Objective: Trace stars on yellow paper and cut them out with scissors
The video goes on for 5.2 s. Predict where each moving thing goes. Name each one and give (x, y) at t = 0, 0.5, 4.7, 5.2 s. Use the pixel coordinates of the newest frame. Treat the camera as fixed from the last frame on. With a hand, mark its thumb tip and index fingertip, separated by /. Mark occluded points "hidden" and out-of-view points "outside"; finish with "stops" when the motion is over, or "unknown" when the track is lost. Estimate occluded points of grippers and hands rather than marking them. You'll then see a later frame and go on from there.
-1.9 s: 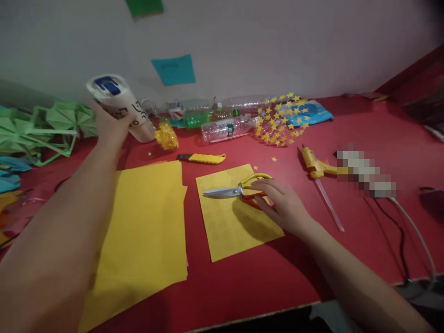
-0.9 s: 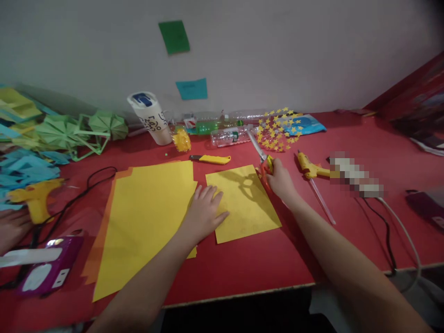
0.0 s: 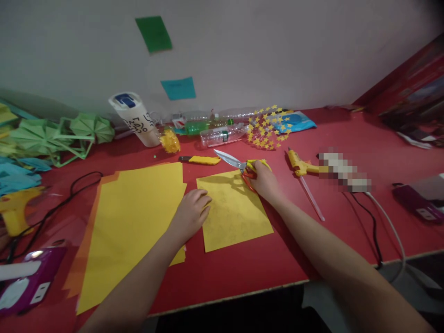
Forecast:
scissors with red and yellow handles: (243, 166) (264, 157) (242, 183) (241, 183)
yellow paper sheet with traced stars: (232, 209) (217, 198) hidden (160, 153)
left hand: (207, 204)/(213, 202) (199, 193)/(184, 174) unknown
right hand: (249, 175)/(247, 170) (250, 170)/(257, 167) (230, 193)/(247, 199) (231, 193)/(248, 198)

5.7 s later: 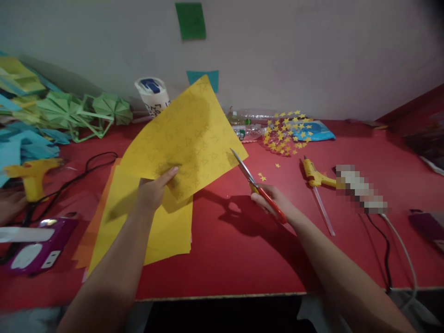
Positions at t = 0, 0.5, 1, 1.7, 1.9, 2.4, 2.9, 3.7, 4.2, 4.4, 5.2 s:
yellow paper sheet with traced stars: (186, 144) (186, 144) (189, 146) (193, 148) (193, 148) (198, 152) (199, 153) (204, 157) (205, 158) stops

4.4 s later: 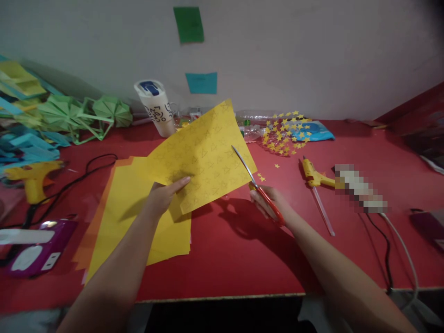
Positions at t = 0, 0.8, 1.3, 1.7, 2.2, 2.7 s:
yellow paper sheet with traced stars: (204, 158) (206, 161) (209, 162) (208, 162) (211, 167) (211, 167)

